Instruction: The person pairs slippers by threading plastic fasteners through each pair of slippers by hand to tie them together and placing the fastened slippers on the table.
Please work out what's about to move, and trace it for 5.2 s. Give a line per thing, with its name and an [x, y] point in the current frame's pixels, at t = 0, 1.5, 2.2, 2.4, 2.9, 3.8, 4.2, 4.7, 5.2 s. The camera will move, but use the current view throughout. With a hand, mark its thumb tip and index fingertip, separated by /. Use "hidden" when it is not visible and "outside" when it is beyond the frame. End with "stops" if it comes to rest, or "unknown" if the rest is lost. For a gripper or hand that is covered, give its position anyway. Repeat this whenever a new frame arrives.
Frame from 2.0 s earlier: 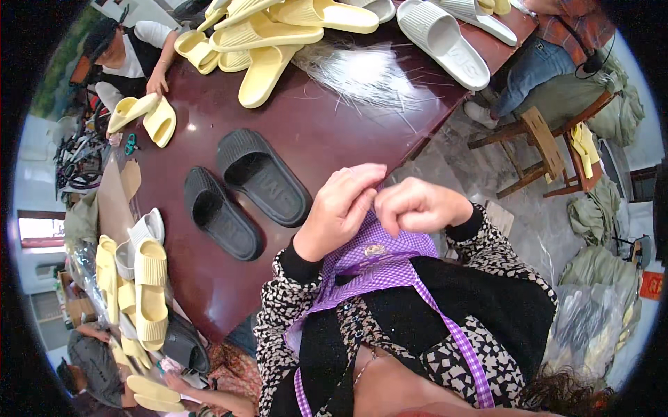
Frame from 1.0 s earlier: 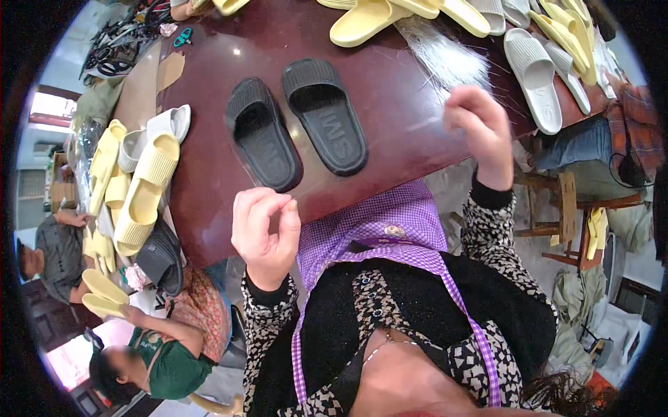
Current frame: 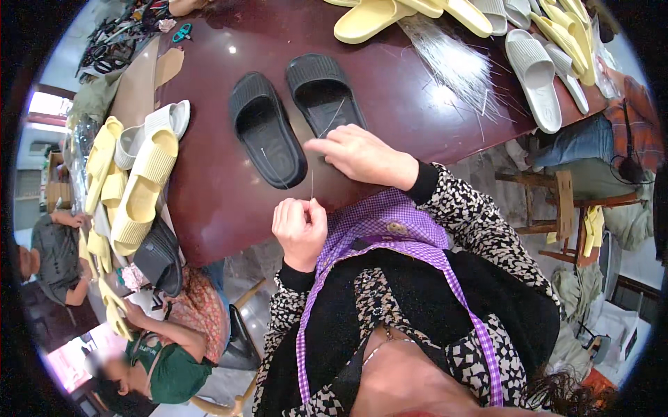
black slipper: [267, 129] [267, 129] [267, 129] [267, 129] [267, 129] [267, 129] [267, 129] [267, 129] [334, 173]
black slipper: [325, 102] [325, 102] [325, 102] [325, 102] [325, 102] [325, 102] [325, 102] [325, 102] [379, 158]
thin clear plastic fastener: [318, 146] [325, 126] [359, 129] [362, 127] [334, 132] [357, 134] [352, 131] [356, 126] [346, 157]
left hand: [310, 200]/[307, 213] [341, 143]/[333, 150] [359, 154]/[355, 156] [363, 160]/[357, 161] [313, 132]/[312, 129] [345, 148]/[346, 143] [339, 141]/[340, 137] [340, 140]/[344, 132] [321, 103]/[325, 90]
right hand: [332, 155]/[320, 147] [346, 65]/[341, 62] [348, 63]/[348, 61] [350, 63]/[351, 59] [360, 65]/[360, 59] [309, 61]/[305, 60] [304, 66]/[296, 63] [327, 52]/[323, 48] [336, 84]/[333, 80]

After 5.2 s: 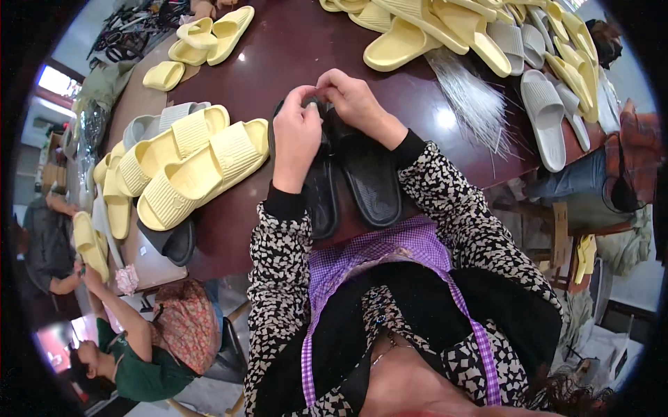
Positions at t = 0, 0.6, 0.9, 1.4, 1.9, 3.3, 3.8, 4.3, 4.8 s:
black slipper: [319, 175] [312, 172] [313, 172] [313, 174] [314, 175] [312, 176] [311, 177] [301, 167] [301, 167]
black slipper: [365, 167] [387, 153] [383, 146] [366, 146] [364, 147] [365, 149] [364, 146] [374, 128] [374, 128]
left hand: [309, 105]/[314, 95] [312, 102]/[313, 99] [305, 101]/[307, 100] [309, 104]/[315, 102] [312, 105]/[318, 105] [312, 110]/[317, 109] [308, 106]/[314, 100] [311, 106]/[296, 75] unknown
right hand: [324, 90]/[322, 86] [335, 87]/[333, 84] [330, 99]/[328, 96] [331, 100]/[328, 99] [332, 102]/[329, 101] [325, 109]/[324, 100] [333, 96]/[332, 88] [338, 87]/[336, 80] [349, 74]/[346, 66]

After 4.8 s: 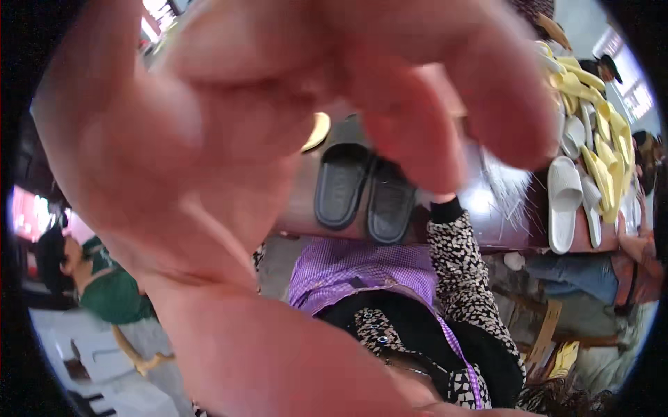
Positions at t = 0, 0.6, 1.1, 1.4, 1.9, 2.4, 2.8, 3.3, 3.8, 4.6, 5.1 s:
black slipper: [342, 175] [342, 175] [342, 175] [342, 175] [342, 175] [342, 175] [342, 175] [422, 129] [453, 130] [569, 139] [569, 139]
black slipper: [391, 198] [391, 198] [391, 198] [391, 198] [391, 198] [391, 198] [447, 141] [450, 150] [487, 142] [585, 159] [585, 159]
yellow slipper: [238, 165] [238, 165] [238, 165] [238, 165] [238, 165] [238, 165] [238, 165] [238, 165] [238, 165] [238, 165] [316, 84]
right hand: [424, 122]/[425, 115] [284, 151]/[277, 140] [316, 5]/[317, 0] outside [412, 64]/[409, 63] [407, 162]/[409, 158] [424, 146]/[434, 148] [425, 131]/[435, 141] [475, 139]/[479, 148] [436, 108]/[432, 103] [410, 120]/[404, 117]

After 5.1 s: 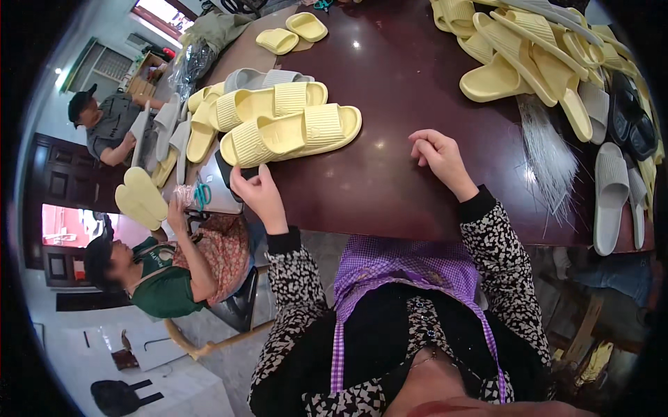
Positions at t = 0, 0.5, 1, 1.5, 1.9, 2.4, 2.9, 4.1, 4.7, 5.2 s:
yellow slipper: [276, 139] [279, 141] [317, 135] [300, 139] [316, 163] [352, 130] stops
yellow slipper: [318, 128] [325, 125] [374, 129] [403, 117] [431, 150] [410, 126] stops
thin clear plastic fastener: hidden hidden hidden hidden hidden hidden hidden [607, 254] [459, 111] [435, 107]
left hand: [263, 168]/[243, 164] [255, 160]/[241, 155] [283, 161]/[281, 146] [266, 171]/[261, 157] [282, 150]/[286, 140] [335, 125]/[334, 115] [315, 133]/[315, 126] [321, 107]/[319, 101] [415, 97]/[420, 66] [379, 118]/[382, 108]
right hand: [418, 144]/[409, 142] [419, 145]/[414, 142] [428, 128]/[419, 130] [463, 113]/[454, 115] [476, 103]/[469, 104] [515, 123]/[516, 118] [556, 158]/[557, 159] [604, 257]/[605, 251] [499, 128]/[492, 115] [489, 127]/[483, 116]

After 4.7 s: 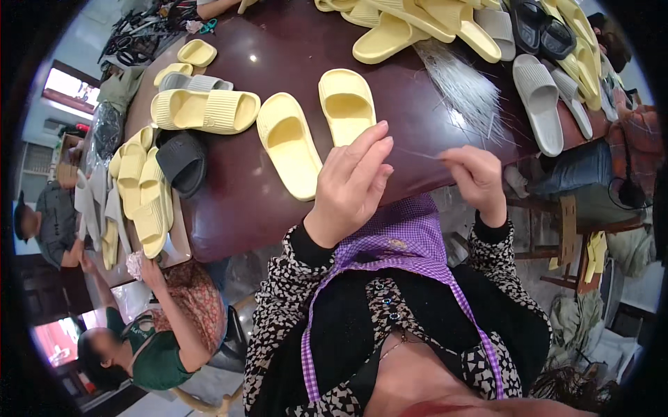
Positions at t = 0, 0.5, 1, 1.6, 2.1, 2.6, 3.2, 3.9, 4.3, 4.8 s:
thin clear plastic fastener: [415, 153] [395, 159] [398, 168] [357, 195] [374, 185] [375, 168] [380, 177] [398, 189] stops
left hand: [382, 166]/[384, 144] [348, 180]/[347, 169] [350, 209]/[351, 204] [341, 233]/[339, 236] [371, 215]/[365, 224] [373, 187]/[366, 196] [379, 194]/[374, 195] [396, 202]/[393, 203] stops
right hand: [453, 158]/[446, 152] [446, 163]/[440, 158] [450, 158]/[446, 154] [394, 159]/[388, 158] [391, 160]/[384, 155] [413, 121]/[410, 116] [399, 117]/[403, 114] [362, 140]/[358, 137] [361, 147]/[357, 143] [353, 152]/[350, 148]

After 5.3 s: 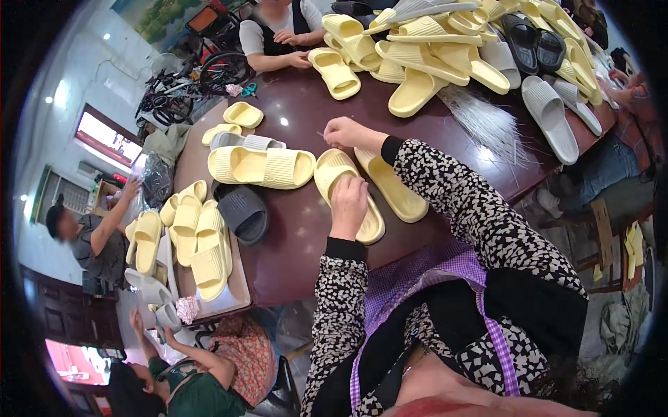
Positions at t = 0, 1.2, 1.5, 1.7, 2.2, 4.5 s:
yellow slipper: [344, 191] [361, 188] [362, 191] stops
thin clear plastic fastener: [368, 175] [358, 136] [356, 145] [354, 147] [354, 147] [365, 141]
left hand: [365, 184]/[362, 181] [353, 150]/[352, 143] [349, 147]/[352, 146] [350, 148]/[352, 146] [349, 147]/[350, 146] [358, 147]/[361, 144]
right hand: [326, 141]/[326, 141] [363, 137]/[362, 137] [362, 144]/[359, 143] [363, 147]/[360, 146] [362, 147]/[360, 147] [375, 136]/[371, 131]

